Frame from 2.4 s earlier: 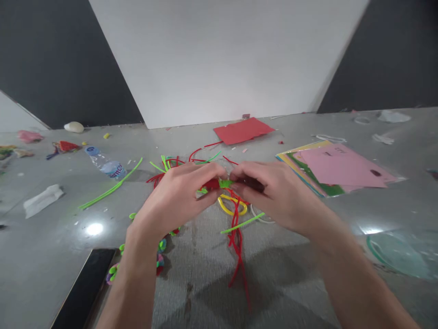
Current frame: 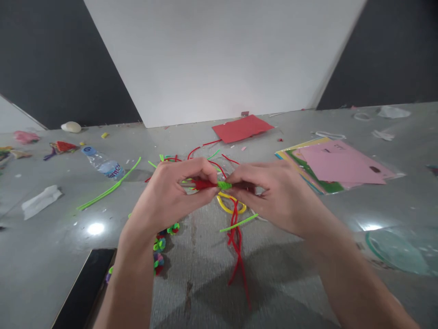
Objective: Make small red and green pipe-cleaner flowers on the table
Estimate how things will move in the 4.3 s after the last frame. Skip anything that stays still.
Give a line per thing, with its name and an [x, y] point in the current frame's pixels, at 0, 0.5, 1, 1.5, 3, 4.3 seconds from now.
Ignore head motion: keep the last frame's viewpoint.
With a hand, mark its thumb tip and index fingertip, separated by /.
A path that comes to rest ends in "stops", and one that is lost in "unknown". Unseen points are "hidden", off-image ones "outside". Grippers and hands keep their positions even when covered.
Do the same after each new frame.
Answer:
white plastic stick with red and green coils: [220, 185] [220, 185] [225, 176] [225, 180] [223, 181] [207, 208]
left hand: [211, 188]/[216, 188] [215, 187]/[211, 189] [218, 187]/[219, 174] [218, 184]/[222, 180] [216, 184]/[221, 180] [185, 219]/[177, 232]
right hand: [230, 187]/[236, 197] [234, 184]/[233, 194] [244, 178]/[241, 188] [237, 181]/[234, 189] [241, 182]/[239, 191] [264, 233]/[263, 244]

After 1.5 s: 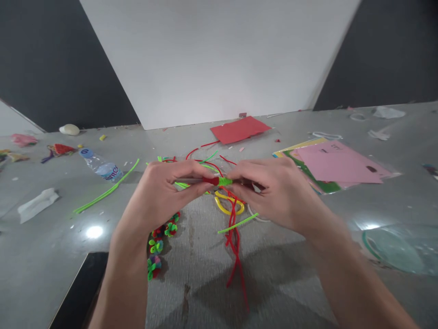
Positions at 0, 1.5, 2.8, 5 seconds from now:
white plastic stick with red and green coils: [220, 181] [218, 182] [203, 209] [194, 185]
left hand: [213, 185]/[217, 181] [212, 185]/[217, 181] [181, 220]/[172, 233] [168, 200]/[161, 207]
right hand: [233, 182]/[230, 189] [237, 182]/[235, 191] [260, 233]/[259, 245] [208, 211]/[204, 207]

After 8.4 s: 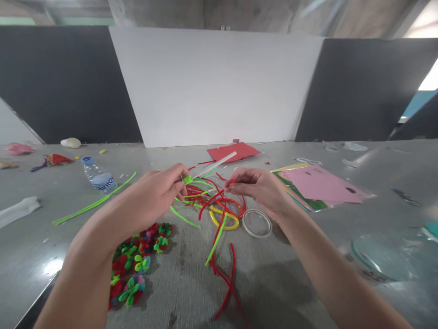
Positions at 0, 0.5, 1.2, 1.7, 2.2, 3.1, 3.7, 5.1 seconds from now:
white plastic stick with red and green coils: [209, 169] [213, 167] [224, 234] [230, 236] [234, 238] [266, 323] hidden hidden
red pipe cleaner: [233, 184] [250, 181] [231, 263] [229, 264] [229, 262] [243, 285] [231, 278] [227, 274]
left hand: [184, 181]/[183, 190] [204, 191]/[197, 203] [226, 272]/[222, 261] [222, 270]/[224, 270] [219, 264]/[224, 271] [231, 302]/[226, 304] [228, 283]/[227, 289] [217, 277]/[214, 284]
right hand: [228, 187]/[232, 182] [246, 181]/[246, 186] [242, 267]/[233, 270] [237, 265]/[231, 267] [237, 266]/[234, 274] [235, 282]/[239, 296] [234, 274]/[234, 285] [234, 277]/[233, 287]

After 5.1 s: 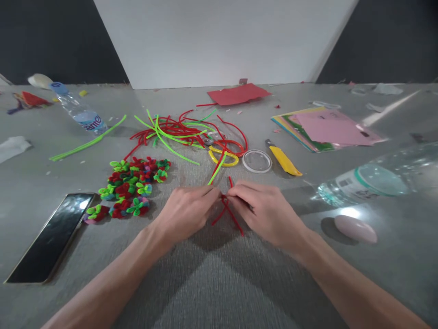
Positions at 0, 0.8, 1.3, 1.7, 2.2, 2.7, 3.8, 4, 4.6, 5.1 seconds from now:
white plastic stick with red and green coils: hidden [251, 181] hidden hidden hidden hidden [251, 210] [247, 223] hidden hidden
red pipe cleaner: [224, 196] [225, 192] [227, 202] [222, 192] [221, 186] [221, 186] [226, 206] [226, 214] [227, 205] [222, 190]
left hand: [214, 199]/[211, 205] [216, 193]/[224, 193] [216, 205]/[211, 213] [205, 194]/[221, 189] [212, 187]/[221, 185] [209, 190]/[223, 182] [219, 202]/[227, 207] [219, 212]/[225, 218] [217, 211]/[218, 215] [213, 195]/[227, 190]
right hand: [230, 197]/[228, 205] [230, 194]/[225, 200] [230, 202]/[231, 210] [229, 195]/[225, 201] [232, 189]/[228, 195] [230, 192]/[228, 196] [229, 200]/[234, 206] [235, 202]/[240, 209] [232, 202]/[232, 210] [235, 193]/[229, 200]

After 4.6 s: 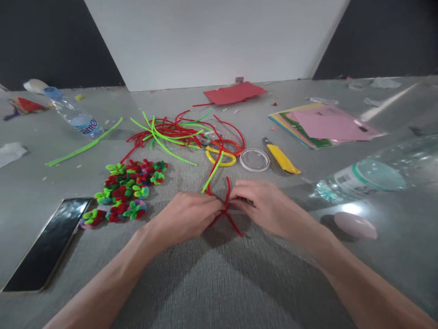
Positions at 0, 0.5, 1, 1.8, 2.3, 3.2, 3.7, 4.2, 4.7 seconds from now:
white plastic stick with red and green coils: hidden hidden [240, 176] [238, 174] [237, 173] [247, 203] hidden hidden hidden
red pipe cleaner: [225, 206] [219, 190] [219, 187] [226, 197] [223, 186] [222, 201] [224, 205] [225, 204] [222, 200]
left hand: [215, 212]/[217, 216] [210, 196]/[225, 190] [214, 188]/[225, 189] [213, 204]/[225, 204] [216, 190]/[228, 182] [218, 203]/[222, 205] [218, 205]/[215, 211] [218, 205]/[215, 211] [218, 206]/[212, 208]
right hand: [230, 202]/[231, 211] [233, 193]/[226, 201] [233, 190]/[229, 200] [229, 195]/[232, 203] [233, 188]/[231, 193] [222, 198]/[228, 203] [224, 204]/[229, 209] [224, 209]/[228, 207] [225, 202]/[225, 211]

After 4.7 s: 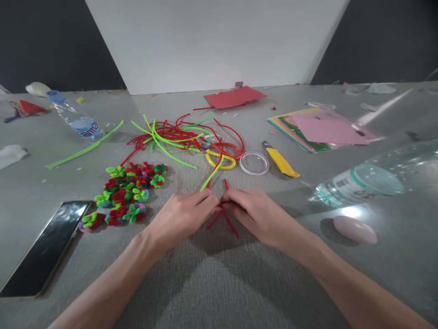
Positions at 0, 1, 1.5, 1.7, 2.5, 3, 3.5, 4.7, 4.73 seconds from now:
white plastic stick with red and green coils: hidden [218, 197] [217, 189] [216, 191] [218, 202] [180, 152] [187, 152] [221, 176] [221, 176]
red pipe cleaner: [222, 203] [222, 197] [226, 190] [226, 191] [220, 202] [180, 164] [186, 165] [205, 185] [204, 185]
short green pipe cleaner: [213, 174] [213, 174] [213, 174] [213, 174] [213, 174] [213, 174] [210, 183] [218, 192] [218, 193]
left hand: [218, 209]/[211, 211] [208, 198]/[206, 200] [206, 191]/[207, 188] [207, 192]/[206, 190] [212, 207]/[209, 206] [186, 168]/[191, 165] [188, 171]/[195, 169] [203, 190]/[214, 184] [205, 191]/[214, 185]
right hand: [224, 205]/[224, 215] [227, 199]/[225, 202] [231, 193]/[232, 196] [231, 194]/[233, 197] [227, 204]/[229, 209] [220, 190]/[214, 186] [222, 189]/[213, 187] [229, 193]/[228, 202] [229, 193]/[228, 202]

